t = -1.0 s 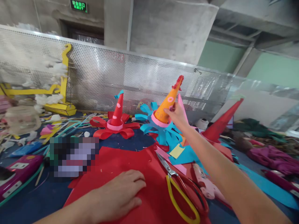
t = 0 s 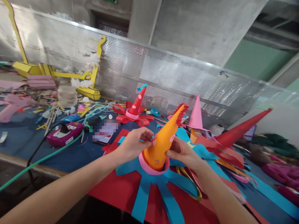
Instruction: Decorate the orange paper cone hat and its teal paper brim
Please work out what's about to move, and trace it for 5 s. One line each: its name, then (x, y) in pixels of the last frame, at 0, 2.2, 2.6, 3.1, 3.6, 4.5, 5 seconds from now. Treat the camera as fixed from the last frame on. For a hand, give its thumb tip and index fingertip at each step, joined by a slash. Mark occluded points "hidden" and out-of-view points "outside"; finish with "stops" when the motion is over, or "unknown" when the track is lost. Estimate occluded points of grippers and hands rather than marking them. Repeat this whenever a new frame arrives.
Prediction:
orange paper cone hat with teal brim: (158, 152) (166, 155) (165, 153) (160, 149) (160, 151) (162, 152) (162, 151)
left hand: (152, 144)/(154, 139) (176, 132)/(169, 108) (168, 122)/(170, 123) (176, 122)/(172, 100) (174, 124)/(172, 110) (169, 123)/(176, 123) (173, 122)/(177, 123)
right hand: (166, 152)/(161, 139) (213, 196)/(211, 198) (178, 122)/(176, 122) (184, 118)/(183, 117) (186, 122)/(186, 118) (180, 126)/(179, 124) (182, 126)/(179, 124)

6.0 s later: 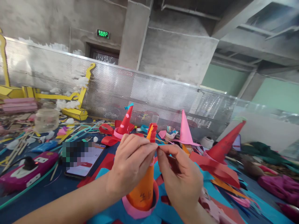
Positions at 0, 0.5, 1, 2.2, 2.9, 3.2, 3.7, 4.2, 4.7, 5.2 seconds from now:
orange paper cone hat with teal brim: (143, 185) (144, 186) (142, 185) (142, 185) (142, 184) (143, 185) (143, 184) (143, 184) (144, 183) (158, 187)
left hand: (152, 148)/(159, 148) (152, 153)/(158, 150) (148, 148)/(154, 142) (152, 152)/(157, 152) (153, 154)/(157, 152) (151, 152)/(158, 152) (150, 153)/(157, 154) (148, 152)/(157, 153) (148, 151)/(153, 143) (150, 154)/(155, 150)
right hand: (162, 150)/(158, 153) (162, 150)/(158, 155) (164, 150)/(159, 148) (161, 154)/(157, 155) (162, 155)/(157, 157) (160, 155)/(157, 154) (159, 155)/(157, 155) (158, 153)/(154, 155) (161, 161)/(158, 160) (170, 163)/(165, 167)

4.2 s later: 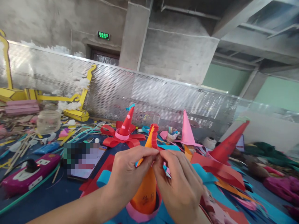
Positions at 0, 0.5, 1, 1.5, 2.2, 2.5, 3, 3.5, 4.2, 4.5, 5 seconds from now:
orange paper cone hat with teal brim: (146, 187) (148, 187) (162, 191) (165, 191) (156, 186) (155, 186) (155, 186) (156, 186) (155, 186) (153, 187) (160, 190)
left hand: (151, 155)/(161, 155) (150, 153)/(156, 145) (153, 157)/(159, 152) (157, 155)/(164, 155) (157, 152)/(163, 153) (156, 155)/(163, 154) (156, 154)/(164, 154) (159, 154)/(167, 154) (155, 158)/(163, 153) (147, 155)/(156, 145) (153, 154)/(150, 140)
right hand: (161, 156)/(157, 157) (165, 164)/(162, 163) (174, 165)/(169, 169) (167, 155)/(165, 160) (166, 156)/(164, 152) (165, 156)/(164, 155) (166, 159)/(162, 154) (166, 158)/(163, 157) (164, 159)/(162, 155) (174, 165)/(170, 156) (178, 166)/(173, 165)

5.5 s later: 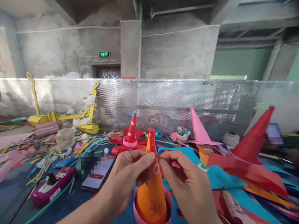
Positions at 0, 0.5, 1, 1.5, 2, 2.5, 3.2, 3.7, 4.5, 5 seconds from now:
orange paper cone hat with teal brim: (151, 195) (151, 193) (150, 194) (150, 196) (151, 193) (150, 194) (150, 203) (143, 193) (143, 191) (145, 193)
left hand: (157, 153)/(155, 172) (159, 156)/(156, 168) (159, 155)/(155, 167) (160, 158)/(156, 168) (156, 171)/(143, 152) (160, 155)/(159, 140) (148, 172)/(158, 162) (153, 178)/(163, 158) (146, 139)/(149, 139) (149, 145)/(149, 137)
right hand: (161, 158)/(160, 165) (160, 161)/(158, 168) (159, 158)/(157, 165) (158, 157)/(157, 171) (153, 179)/(157, 156) (178, 168)/(175, 154) (161, 164)/(161, 162) (160, 165)/(163, 160) (162, 159)/(163, 156) (160, 159)/(163, 158)

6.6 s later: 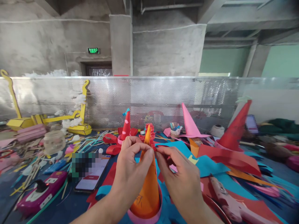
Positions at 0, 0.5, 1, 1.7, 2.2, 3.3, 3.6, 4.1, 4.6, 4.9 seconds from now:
left hand: (150, 148)/(154, 156) (150, 148)/(153, 155) (148, 149)/(156, 143) (150, 152)/(157, 149) (149, 149)/(152, 147) (144, 148)/(148, 146) (148, 142)/(148, 147) (151, 144)/(149, 147) (149, 144)/(149, 147) (148, 146)/(150, 150)
right hand: (158, 153)/(155, 153) (158, 154)/(155, 154) (160, 152)/(156, 150) (158, 151)/(155, 150) (158, 151)/(155, 149) (158, 149)/(155, 151) (159, 149)/(155, 150) (157, 149)/(153, 150) (154, 149)/(150, 149) (152, 147)/(150, 153)

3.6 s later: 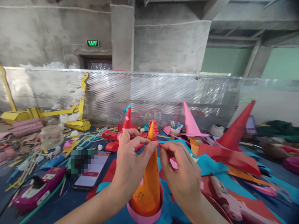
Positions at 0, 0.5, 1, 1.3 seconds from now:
right hand: (164, 148)/(161, 150) (162, 148)/(158, 149) (160, 148)/(155, 148) (157, 146)/(155, 152)

